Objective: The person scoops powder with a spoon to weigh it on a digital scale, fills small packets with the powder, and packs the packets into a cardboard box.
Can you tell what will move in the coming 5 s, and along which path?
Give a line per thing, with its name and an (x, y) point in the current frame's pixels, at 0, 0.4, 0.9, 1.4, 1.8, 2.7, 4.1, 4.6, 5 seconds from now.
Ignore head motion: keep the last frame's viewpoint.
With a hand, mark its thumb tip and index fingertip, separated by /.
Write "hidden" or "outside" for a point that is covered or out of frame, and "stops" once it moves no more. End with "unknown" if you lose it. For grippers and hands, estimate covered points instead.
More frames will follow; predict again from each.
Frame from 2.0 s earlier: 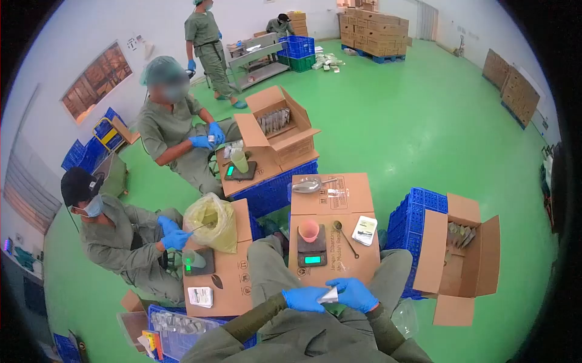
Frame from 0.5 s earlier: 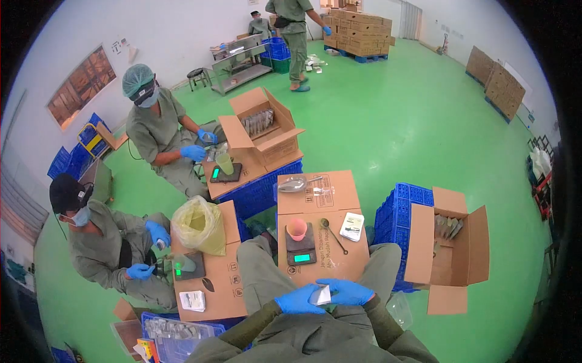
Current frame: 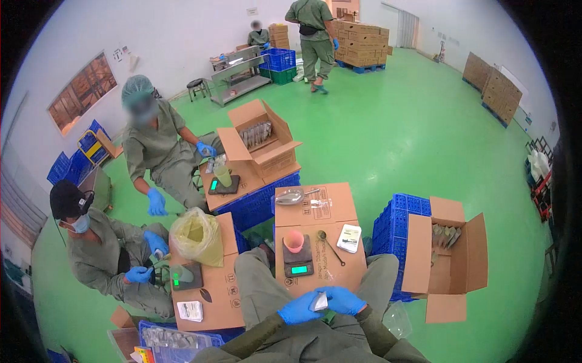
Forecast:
small silver foil packet: (319, 302) (319, 300) (321, 298) (318, 293) (317, 291) (305, 297) (302, 291) (305, 292) (314, 295)
left hand: (324, 314)/(326, 294) (323, 313)/(324, 297) (324, 313)/(330, 290) (322, 306)/(324, 286) (323, 301)/(320, 282) (310, 302)/(299, 294) (310, 296)/(300, 287) (311, 297)/(303, 288) (317, 301)/(310, 290)
right hand: (319, 303)/(316, 292) (319, 304)/(319, 291) (322, 301)/(319, 287) (323, 296)/(321, 291) (322, 294)/(320, 286) (314, 267)/(311, 249) (288, 287)/(288, 277) (309, 291)/(309, 286) (314, 298)/(313, 295)

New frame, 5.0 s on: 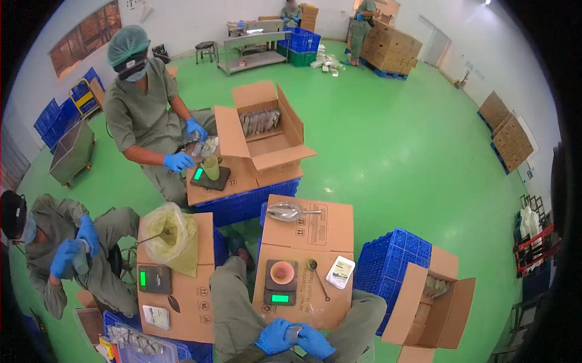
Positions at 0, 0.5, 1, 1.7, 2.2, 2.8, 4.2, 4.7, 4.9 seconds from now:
small silver foil packet: (293, 334) (296, 336) (296, 340) (294, 340) (288, 332) (286, 330) (285, 327) stops
left hand: (296, 341)/(290, 328) (301, 343)/(301, 331) (299, 347)/(296, 336) (296, 345)/(295, 335) (293, 337)/(291, 330) (290, 334)/(285, 325) (293, 336)/(285, 321) (291, 334)/(281, 319) (291, 332)/(281, 318)
right hand: (293, 337)/(292, 332) (293, 341)/(293, 335) (293, 347)/(295, 344) (293, 348)/(292, 345) (291, 342)/(289, 338) (333, 323)/(331, 319) outside (322, 288)/(325, 278) (321, 291)/(326, 289)

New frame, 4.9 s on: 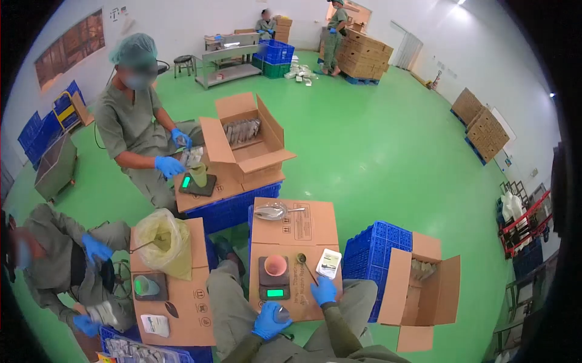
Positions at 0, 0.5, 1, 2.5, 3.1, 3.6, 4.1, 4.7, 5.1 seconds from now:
small silver foil packet: (282, 315) (280, 314) (279, 313) (286, 315) (285, 314) (289, 318) (288, 315) (293, 328) (292, 337)
long-handled metal spoon: (309, 270) (313, 266) (302, 239) (321, 150) (296, 280) (284, 311) (280, 308) (281, 317) (279, 326)
left hand: (291, 321)/(280, 308) (286, 317)/(277, 308) (288, 320)/(279, 310) (291, 324)/(282, 315) (293, 323)/(282, 313) (296, 323)/(291, 316) (295, 320)/(289, 313) (302, 333)/(300, 324) (301, 343)/(298, 332)
right hand: (313, 282)/(317, 280) (318, 282)/(320, 284) (318, 256)/(318, 258) (325, 182)/(320, 183) (299, 305)/(301, 303) (291, 319)/(293, 318) (293, 317)/(291, 314) (295, 334)/(296, 326) (297, 344)/(297, 337)

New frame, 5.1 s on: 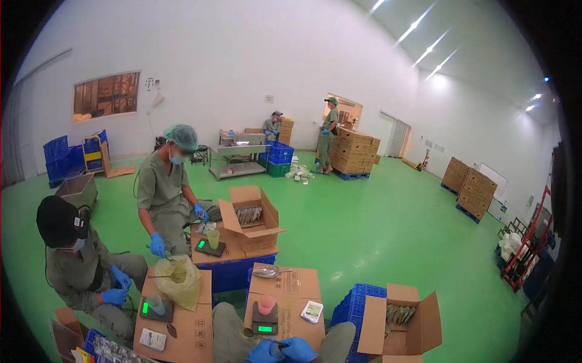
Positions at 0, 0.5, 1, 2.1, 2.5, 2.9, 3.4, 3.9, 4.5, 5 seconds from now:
small silver foil packet: (276, 349) (268, 340) (266, 338) (264, 338) (263, 338) (266, 341) (268, 342) (267, 344) (262, 340) (251, 335)
long-handled metal spoon: (266, 338) (241, 294) (182, 275) (185, 276) (186, 273) (205, 265) (275, 289) (279, 303) (276, 299) (276, 289)
left hand: (283, 354)/(282, 347) (273, 345)/(266, 339) (269, 341)/(264, 337) (269, 342)/(262, 336) (269, 341)/(263, 336) (269, 345)/(265, 339) (273, 348)/(266, 339) (273, 349)/(264, 340) (269, 345)/(260, 338) (260, 339)/(252, 332)
right hand: (280, 350)/(279, 348) (257, 304)/(258, 305) (190, 275)/(191, 276) (193, 277)/(196, 279) (196, 275)/(197, 277) (217, 267)/(216, 270) (289, 292)/(288, 294) (289, 306)/(290, 306) (288, 305)/(287, 302) (288, 297)/(288, 295)

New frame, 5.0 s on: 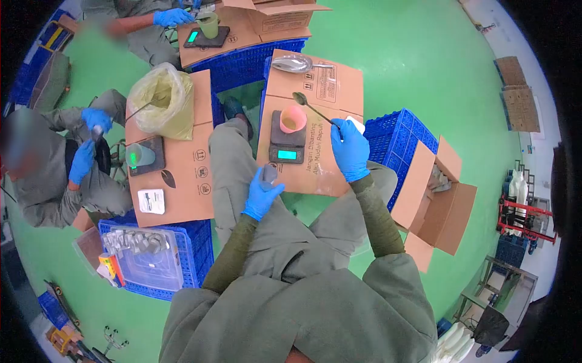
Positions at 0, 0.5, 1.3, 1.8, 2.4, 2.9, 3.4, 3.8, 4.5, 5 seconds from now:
small silver foil packet: (268, 176) (293, 183) (295, 187) (301, 189) (294, 190) (298, 194) (297, 192) (296, 191) (304, 192) (299, 190)
long-handled metal spoon: (316, 110) (185, 96) (173, 102) (177, 95) (261, 89) (313, 127) (315, 128) (321, 125) (189, 96) (170, 100)
left hand: (281, 185)/(270, 170) (297, 194)/(290, 182) (297, 195)/(288, 183) (302, 200)/(296, 191) (296, 201)/(289, 189) (301, 205)/(293, 192) (302, 205)/(295, 188) (303, 204)/(295, 185) (306, 203)/(299, 189) (302, 199)/(295, 185)
right hand: (335, 128)/(335, 124) (204, 94)/(206, 92) (183, 96)/(188, 98) (192, 91)/(197, 94) (287, 97)/(284, 100) (331, 140)/(331, 137) (331, 142)/(334, 139) (337, 142)/(340, 139) (207, 96)/(211, 96) (175, 98)/(179, 98)

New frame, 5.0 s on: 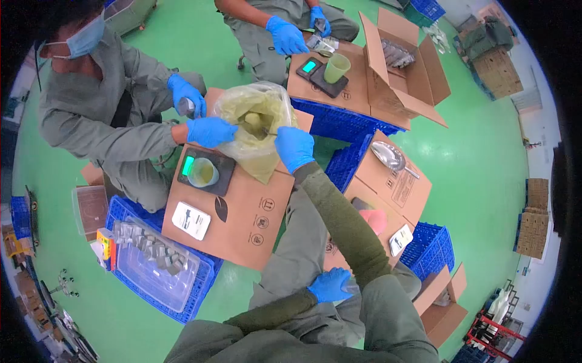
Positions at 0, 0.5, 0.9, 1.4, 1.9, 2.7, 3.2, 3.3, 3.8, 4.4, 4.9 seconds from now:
long-handled metal spoon: (270, 134) (272, 134) (281, 134) (280, 129) (367, 176) (390, 243) (389, 242) (390, 242) (393, 243) (391, 248) (387, 247)
right hand: (278, 136)/(280, 138) (289, 138)/(292, 142) (297, 140)/(299, 143) (300, 145)/(296, 145) (386, 207)/(379, 201) (393, 258)/(395, 256) (392, 257)/(393, 257) (392, 258)/(394, 257) (394, 261)/(395, 260) (392, 262)/(392, 261) (388, 262)/(389, 261)

